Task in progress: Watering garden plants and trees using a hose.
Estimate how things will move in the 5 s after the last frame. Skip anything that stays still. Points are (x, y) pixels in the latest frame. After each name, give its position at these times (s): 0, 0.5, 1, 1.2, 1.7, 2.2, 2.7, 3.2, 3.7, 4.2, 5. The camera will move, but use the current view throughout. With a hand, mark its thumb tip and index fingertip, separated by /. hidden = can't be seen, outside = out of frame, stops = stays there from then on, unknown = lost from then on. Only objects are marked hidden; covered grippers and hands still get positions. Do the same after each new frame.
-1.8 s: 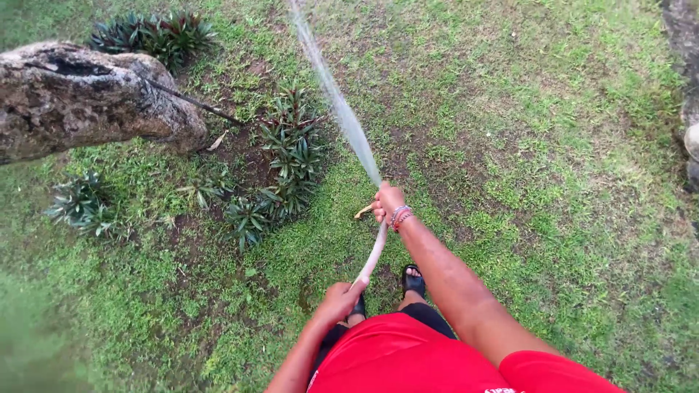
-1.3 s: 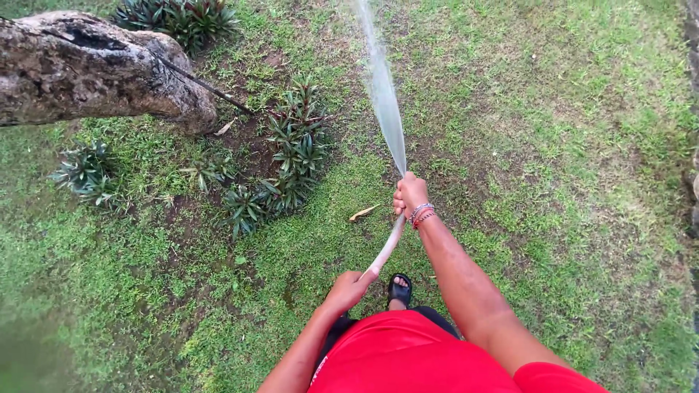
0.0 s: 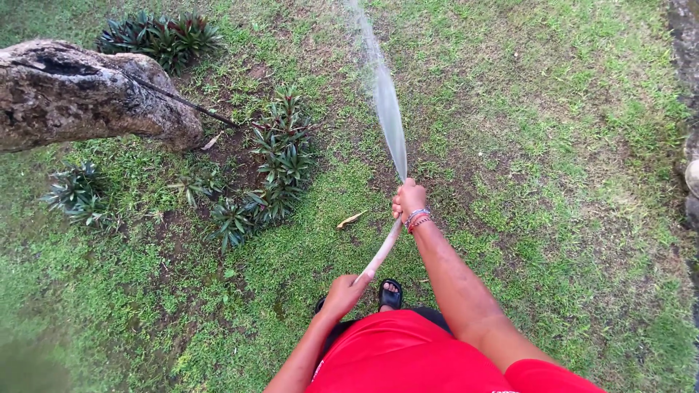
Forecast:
white garden hose: (387, 246) (385, 246) (397, 254) (398, 257) (409, 256) (435, 244) (457, 262) (517, 333) (594, 383) outside outside
left hand: (372, 275)/(362, 296) (367, 275)/(358, 294) (376, 280)/(365, 299) (378, 279)/(366, 300) (389, 281)/(376, 300) (419, 270)/(406, 291) (448, 293)/(435, 306) (513, 378)/(496, 384) outside outside outside
right hand: (411, 180)/(402, 191) (422, 185)/(411, 193) (438, 197)/(428, 205) (438, 199)/(427, 207) (446, 202)/(434, 208) (473, 188)/(464, 193) (500, 200)/(488, 208) (559, 267)/(543, 274) (642, 318)/(626, 321) outside outside

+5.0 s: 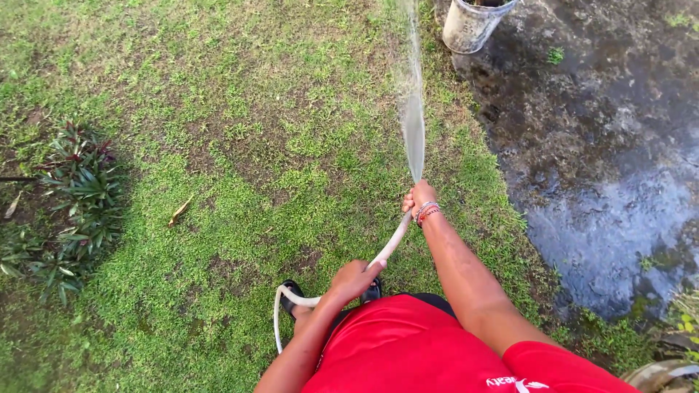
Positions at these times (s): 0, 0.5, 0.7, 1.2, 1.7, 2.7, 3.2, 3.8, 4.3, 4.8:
white garden hose: (393, 241) (412, 258) (419, 267) (426, 270) (424, 256) (425, 206) (418, 200) (401, 207) (403, 212) (391, 214)
left hand: (382, 266)/(372, 283) (400, 279)/(385, 293) (406, 286)/(390, 299) (412, 291)/(398, 304) (410, 281)/(395, 294) (409, 241)/(401, 254) (405, 237)/(395, 253) (389, 248)/(379, 266) (391, 252)/(381, 268) (381, 252)/(376, 269)
right hand: (427, 180)/(414, 189) (441, 204)/(430, 212) (445, 220)/(436, 225) (442, 215)/(434, 224) (449, 197)/(440, 205) (453, 118)/(447, 128) (451, 100)/(442, 113) (423, 118)/(417, 128) (426, 128)/(418, 138) (408, 129)/(400, 138)

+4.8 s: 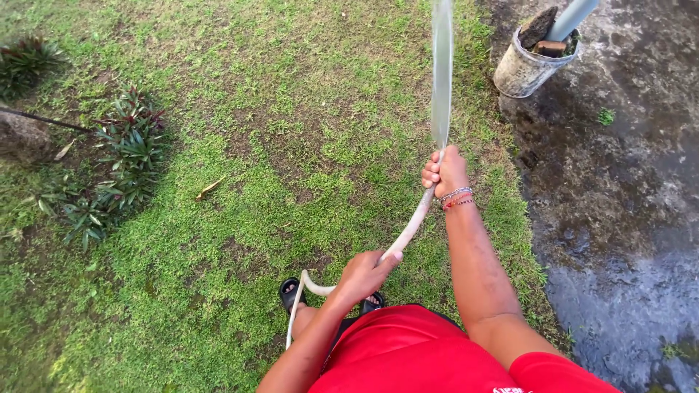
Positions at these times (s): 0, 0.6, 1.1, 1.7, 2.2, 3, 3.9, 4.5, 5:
white garden hose: (413, 225) (372, 208) (304, 192) (199, 207) (154, 180) (74, 85) (93, 119) (71, 103) (54, 90)
left hand: (397, 257)/(387, 275) (356, 242)/(351, 262) (286, 228)/(286, 249) (179, 248)/(189, 267) (147, 216)/(168, 235) (80, 112)/(97, 136) (89, 149)/(97, 169) (62, 124)/(79, 153) (60, 117)/(77, 144)
right hand: (446, 149)/(437, 156) (395, 127)/(389, 136) (317, 109)/(313, 119) (192, 129)/(191, 139) (127, 113)/(127, 126) (38, 7)/(39, 20) (73, 69)/(73, 80) (57, 43)/(56, 54) (28, 16)/(28, 28)

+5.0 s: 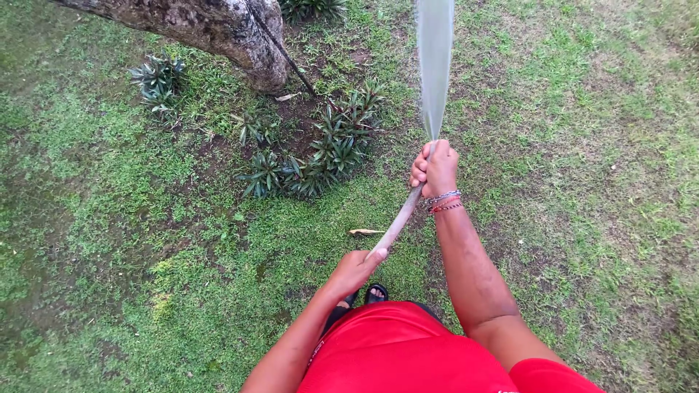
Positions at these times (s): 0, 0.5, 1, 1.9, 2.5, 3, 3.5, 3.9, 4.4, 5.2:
white garden hose: (399, 222) (404, 219) (404, 224) (403, 222) (404, 220) (401, 227) (400, 231) (405, 229) (417, 224) (419, 227)
left hand: (384, 252)/(372, 275) (389, 251)/(376, 274) (388, 253)/(374, 278) (386, 254)/(374, 278) (386, 252)/(373, 276) (383, 256)/(370, 280) (383, 259)/(371, 283) (387, 257)/(375, 280) (398, 254)/(384, 277) (401, 256)/(387, 279)
right hand: (438, 140)/(428, 151) (437, 145)/(428, 154) (430, 160)/(421, 168) (440, 149)/(431, 158) (452, 146)/(442, 155) (443, 161)/(432, 168) (435, 174)/(426, 180) (448, 166)/(438, 172) (475, 158)/(463, 165) (469, 167)/(459, 172)

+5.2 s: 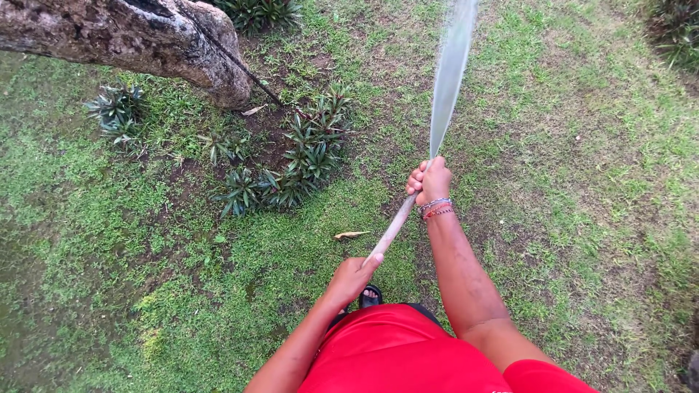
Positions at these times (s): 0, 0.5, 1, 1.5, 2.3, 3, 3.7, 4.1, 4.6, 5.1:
white garden hose: (394, 226) (396, 227) (407, 222) (414, 227) (420, 236) (418, 241) (401, 222) (396, 222) (410, 215) (406, 204)
left hand: (380, 257)/(370, 282) (380, 256)/(369, 281) (391, 253)/(378, 276) (394, 255)/(381, 277) (398, 261)/(383, 282) (401, 267)/(382, 289) (384, 252)/(375, 276) (385, 252)/(377, 277) (397, 247)/(389, 274) (391, 228)/(387, 254)
right hand: (434, 159)/(425, 165) (431, 167)/(422, 172) (457, 159)/(447, 165) (478, 159)/(465, 168) (485, 180)/(473, 184) (470, 191)/(459, 194) (440, 151)/(443, 152) (430, 142)/(433, 147) (445, 127)/(448, 129) (436, 123)/(436, 119)

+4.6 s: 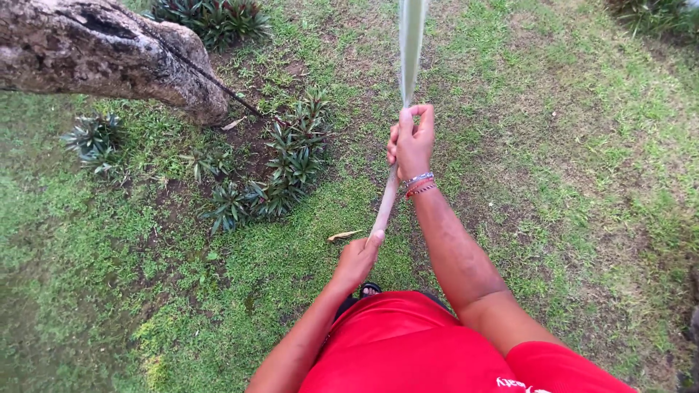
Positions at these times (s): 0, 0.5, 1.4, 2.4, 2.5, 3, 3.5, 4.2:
white garden hose: (387, 201) (382, 191) (389, 205) (376, 234) (383, 237) (480, 287) (570, 340) (556, 335)
left hand: (379, 235)/(375, 263) (371, 217)/(370, 244) (381, 225)/(377, 254) (370, 253)/(361, 281) (374, 258)/(368, 284) (458, 299)/(449, 325) (535, 347)/(522, 373) (530, 349)/(516, 376)
right hand: (407, 110)/(411, 111) (401, 108)/(401, 104) (380, 126)/(380, 122) (380, 143)/(381, 135) (386, 146)/(386, 139) (506, 199)/(509, 193) (621, 256)/(624, 251) (577, 251)/(578, 247)

